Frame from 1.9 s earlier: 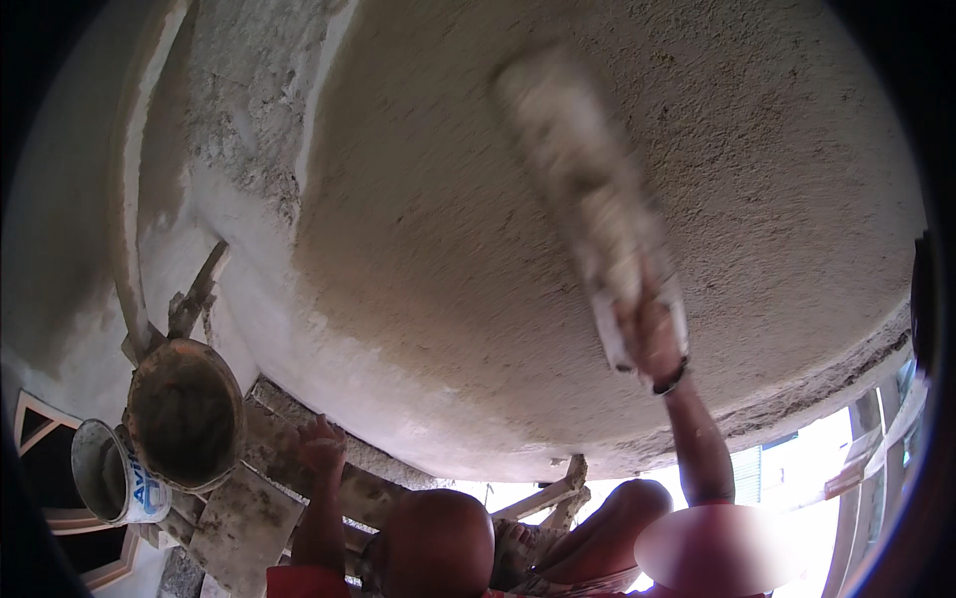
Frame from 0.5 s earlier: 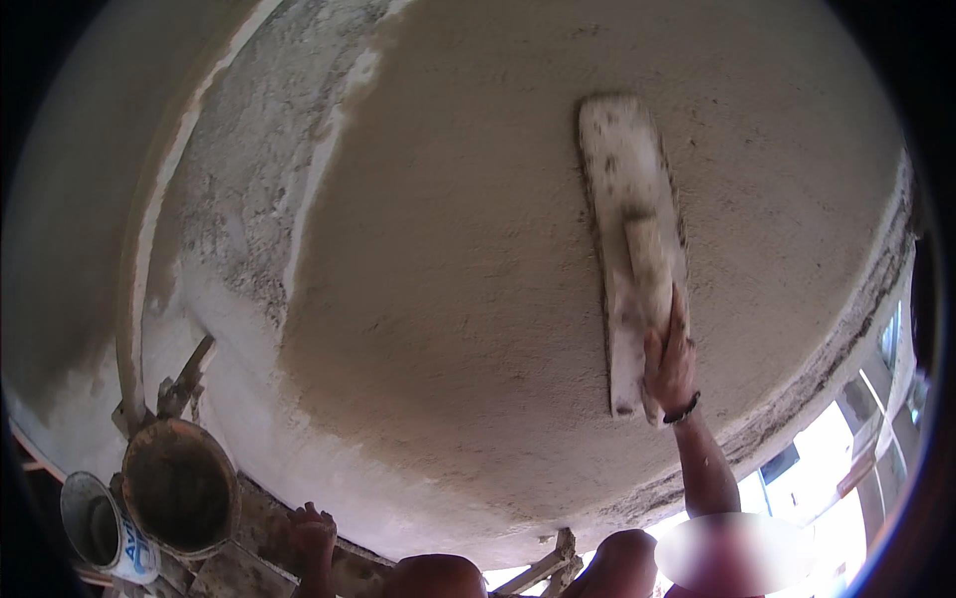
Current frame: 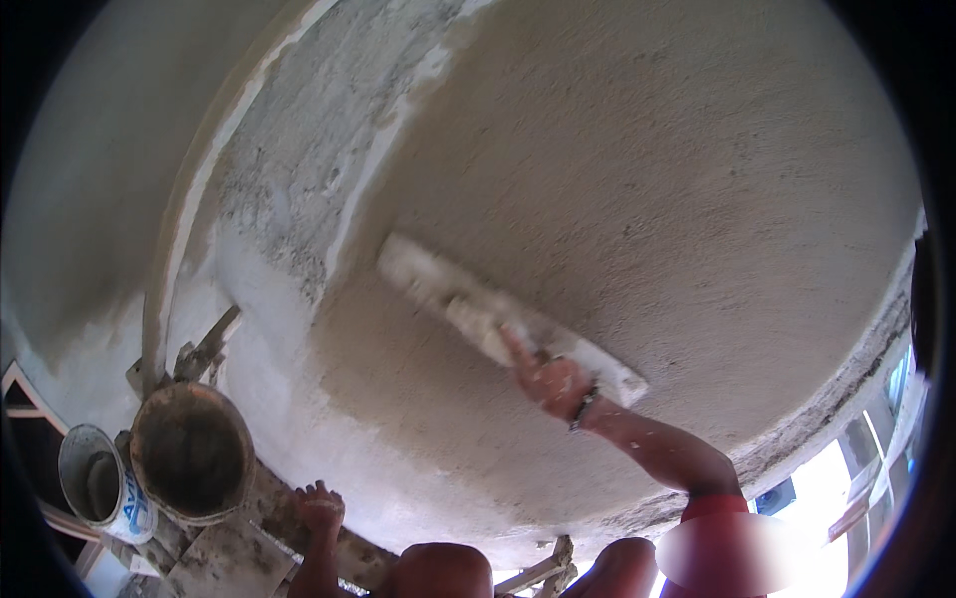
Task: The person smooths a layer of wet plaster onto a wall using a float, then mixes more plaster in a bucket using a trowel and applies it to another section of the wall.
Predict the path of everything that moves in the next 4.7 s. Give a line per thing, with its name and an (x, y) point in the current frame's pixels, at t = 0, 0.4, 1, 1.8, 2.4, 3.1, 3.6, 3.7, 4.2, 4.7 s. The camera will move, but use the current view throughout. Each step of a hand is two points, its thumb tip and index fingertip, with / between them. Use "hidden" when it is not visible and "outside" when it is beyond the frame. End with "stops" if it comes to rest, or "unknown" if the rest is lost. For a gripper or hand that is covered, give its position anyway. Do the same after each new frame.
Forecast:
long wooden plastering float: (505, 320) (589, 205) (853, 213) (775, 419) (618, 502) (447, 452) (346, 545) (349, 567) (262, 597) (290, 585)
left hand: (335, 494)/(324, 490) (326, 503)/(312, 497) (360, 483)/(348, 472) (334, 495)/(322, 484) (348, 517)/(339, 506) (308, 577)/(291, 561) outside outside outside (230, 408)/(238, 402)
right hand: (523, 368)/(514, 325) (592, 247)/(598, 193) (867, 218)/(878, 212) (781, 426)/(778, 430) (596, 528)/(596, 521) (463, 477)/(456, 468) (411, 549)/(400, 525) (394, 569)/(375, 543) outside/(254, 592) (439, 531)/(439, 529)

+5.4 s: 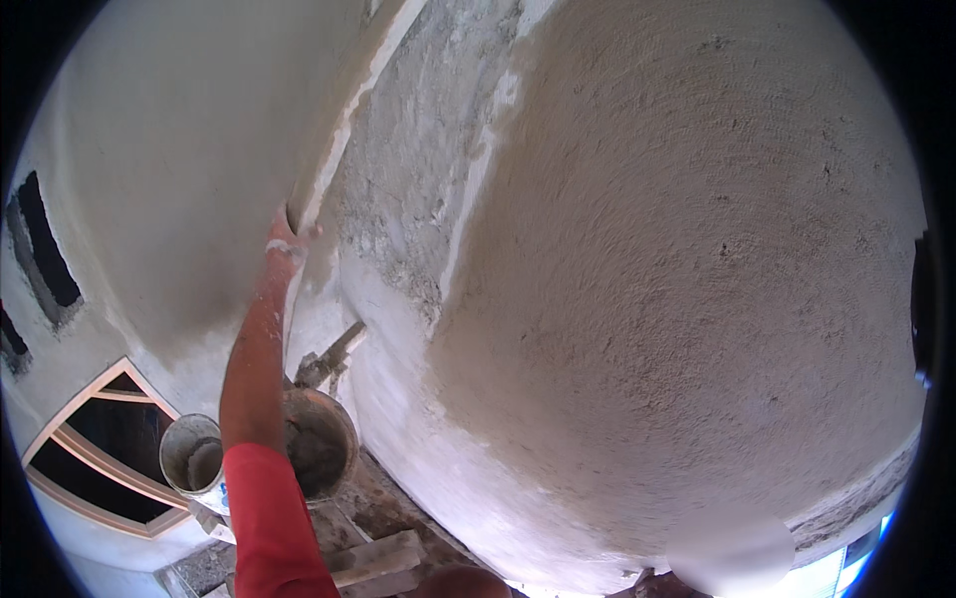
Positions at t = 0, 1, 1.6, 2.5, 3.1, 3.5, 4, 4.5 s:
long wooden straightedge: (338, 142) (584, 264) hidden hidden hidden hidden hidden hidden
plaster-coated bucket with wire handle: outside outside outside outside outside outside outside (646, 591)
left hand: (314, 223)/(289, 204) (685, 297)/(633, 214) (776, 580)/(805, 520) (614, 550)/(613, 559) outside outside (591, 570)/(595, 546) (580, 562)/(586, 535)
right hand: (648, 587)/(637, 585) (724, 505)/(739, 471) unknown

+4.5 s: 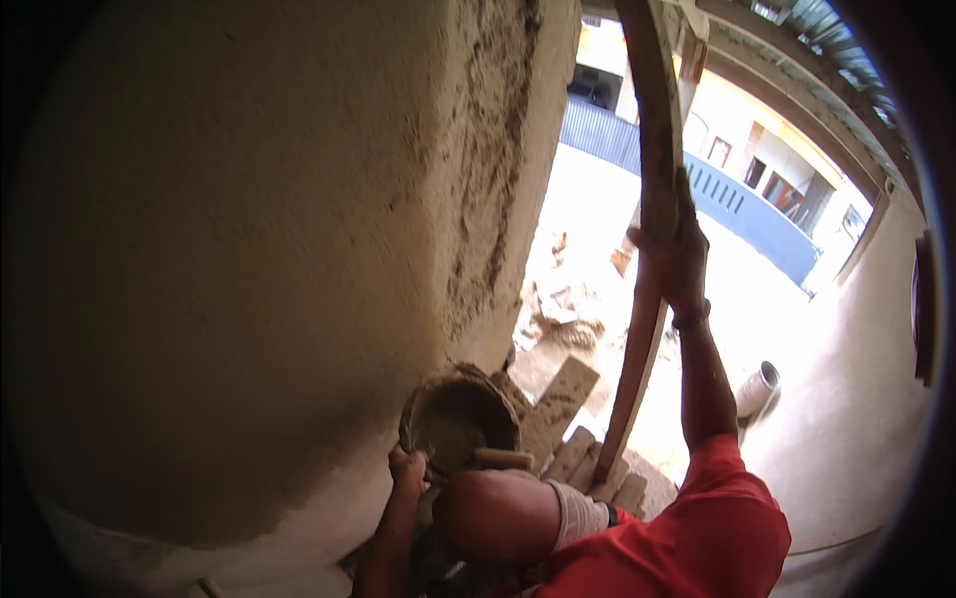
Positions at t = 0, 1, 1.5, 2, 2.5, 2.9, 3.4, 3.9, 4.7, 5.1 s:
plaster-coated bucket with wire handle: (460, 425) (425, 473) (307, 576) outside outside outside outside outside outside outside
wooden-handled trowel: (481, 456) (481, 456) (481, 456) (481, 456) (481, 456) (481, 456) (481, 456) (361, 516) (381, 543) (327, 544)
left hand: (421, 458)/(396, 442) (402, 454)/(396, 439) (324, 584)/(317, 577) outside outside outside outside outside outside outside
right hand: (640, 231)/(684, 170) (541, 242)/(558, 203) (442, 331)/(430, 301) (350, 524)/(315, 530) (325, 534)/(309, 522) (327, 528)/(313, 523) (350, 541)/(332, 549) (329, 541)/(323, 543) (351, 558)/(354, 557) (315, 563)/(309, 564)

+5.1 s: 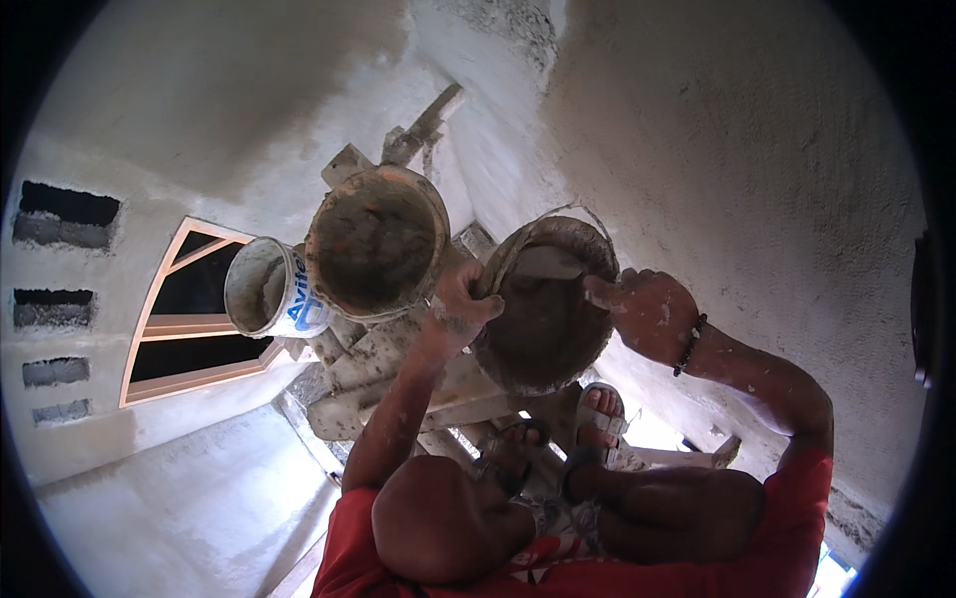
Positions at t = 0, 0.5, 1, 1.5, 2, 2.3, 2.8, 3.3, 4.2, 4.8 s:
plaster-coated bucket with wire handle: (544, 303) (536, 295) (539, 297) (535, 295) (535, 286) (527, 293) (555, 292) (525, 294) (525, 298) (528, 305)
wooden-handled trowel: (583, 278) (563, 313) (573, 315) (573, 261) (570, 312) (583, 233) (577, 330) (633, 291) (597, 253) (604, 306)
left hand: (498, 298)/(490, 294) (477, 296)/(465, 299) (495, 295)/(493, 289) (473, 295)/(469, 293) (481, 287)/(478, 286) (480, 290)/(473, 293) (487, 291)/(486, 284) (481, 299)/(470, 304) (497, 299)/(491, 290) (498, 311)/(497, 280)
right hand: (610, 311)/(599, 294) (600, 325)/(580, 311) (597, 323)/(596, 318) (595, 283)/(582, 265) (612, 333)/(604, 313) (613, 258)/(613, 246) (580, 332)/(585, 330) (669, 318)/(658, 298) (628, 284)/(613, 264) (608, 256)/(608, 210)

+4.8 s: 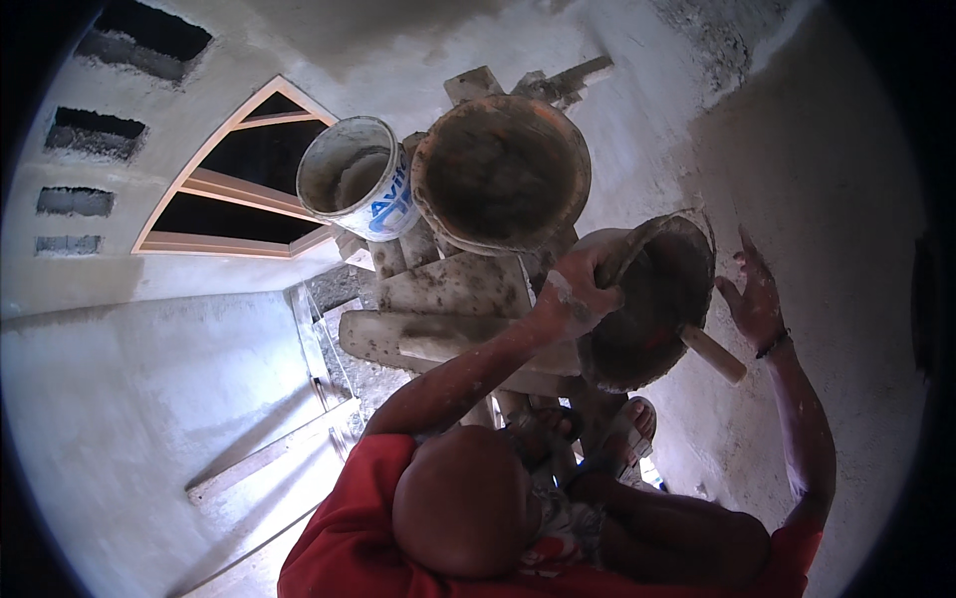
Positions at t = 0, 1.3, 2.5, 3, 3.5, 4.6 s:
long wooden plastering float: (451, 342) (451, 342) (451, 342) (451, 342) (590, 376) (659, 545)
plaster-coated bucket with wire handle: (642, 302) (643, 292) (640, 286) (656, 294) (700, 277) (663, 284)
left hand: (615, 295)/(619, 264) (483, 273)/(473, 251) (581, 261)/(574, 241) (605, 269)/(600, 250) (650, 253)/(649, 230) (649, 263)/(653, 226)
right hand: (711, 289)/(728, 247) (698, 314)/(687, 297) (664, 391)/(661, 385) (530, 376)/(519, 350) (610, 388)/(606, 365) (564, 566)/(574, 568)

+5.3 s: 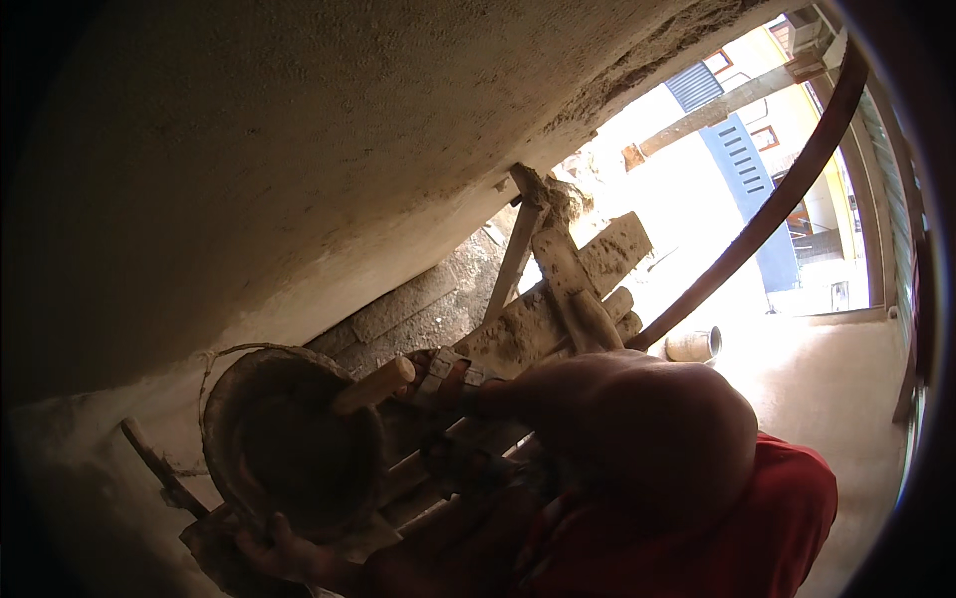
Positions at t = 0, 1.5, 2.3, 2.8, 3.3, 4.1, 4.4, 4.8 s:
long wooden plastering float: (572, 287) (605, 274) stops
plaster-coated bucket with wire handle: (294, 444) (316, 450) (312, 448) (309, 454) stops
wooden-handled trowel: (344, 402) (344, 402) (350, 434) (546, 243) (560, 209) (531, 193) (571, 209) (555, 198)
left hand: (276, 513)/(244, 512) (297, 511)/(272, 519) (296, 506)/(280, 509) (288, 519)/(264, 516) stops
right hand: (615, 323)/(622, 300) (571, 287)/(567, 257) (416, 405)/(380, 401) (564, 269)/(558, 270) (554, 216)/(558, 220) (529, 211)/(534, 207) (562, 220)/(563, 214) (546, 208)/(547, 209)

